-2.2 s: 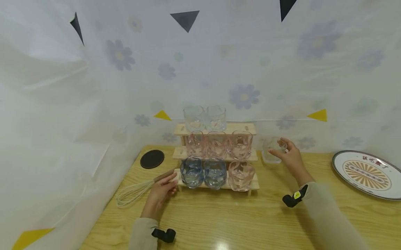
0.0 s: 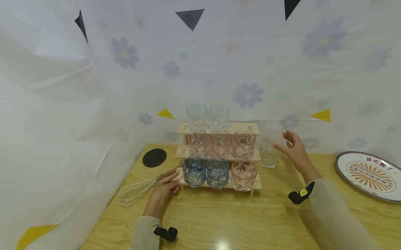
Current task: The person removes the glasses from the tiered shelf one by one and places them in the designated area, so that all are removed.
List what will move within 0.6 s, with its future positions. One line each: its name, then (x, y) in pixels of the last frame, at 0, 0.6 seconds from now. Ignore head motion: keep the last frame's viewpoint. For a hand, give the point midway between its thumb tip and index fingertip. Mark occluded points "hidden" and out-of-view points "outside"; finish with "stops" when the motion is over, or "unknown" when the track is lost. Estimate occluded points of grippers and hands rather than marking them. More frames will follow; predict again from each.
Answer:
right hand: (282, 136) (264, 114)

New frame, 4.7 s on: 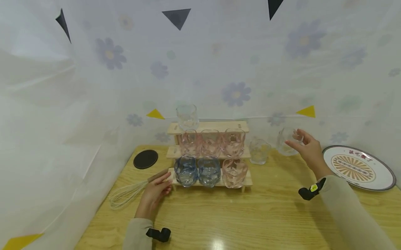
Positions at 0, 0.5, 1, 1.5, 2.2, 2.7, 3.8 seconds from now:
clear glass: (289, 142) (284, 150) (282, 152) (280, 152) (281, 152) (281, 152) hidden
right hand: (295, 134) (291, 142) (287, 145) (286, 145) (291, 144) (293, 132) (231, 110)

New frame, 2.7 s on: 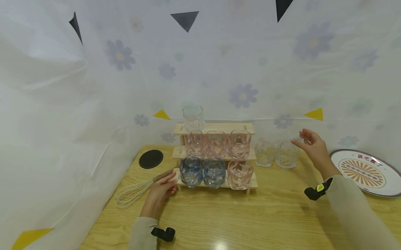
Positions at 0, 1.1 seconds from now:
right hand: (300, 134) (237, 111)

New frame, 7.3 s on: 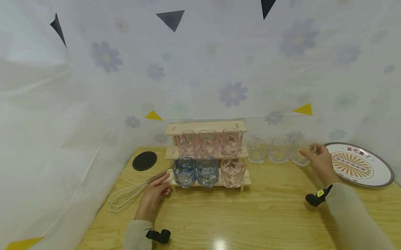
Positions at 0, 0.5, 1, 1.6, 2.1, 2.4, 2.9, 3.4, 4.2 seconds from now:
right hand: (306, 150) (304, 150) (310, 146) (306, 138) (277, 136) (261, 137) (244, 137) (236, 135) (236, 135)

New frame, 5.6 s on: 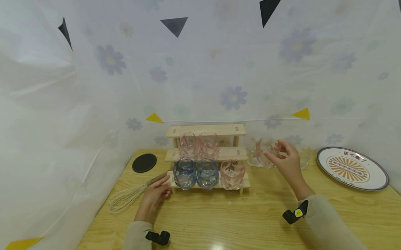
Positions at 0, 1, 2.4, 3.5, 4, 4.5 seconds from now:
pink glass: (268, 153) (262, 167) (260, 169) (258, 172) stops
right hand: (272, 146) (267, 161) (268, 163) (266, 144) (237, 136) (220, 138)

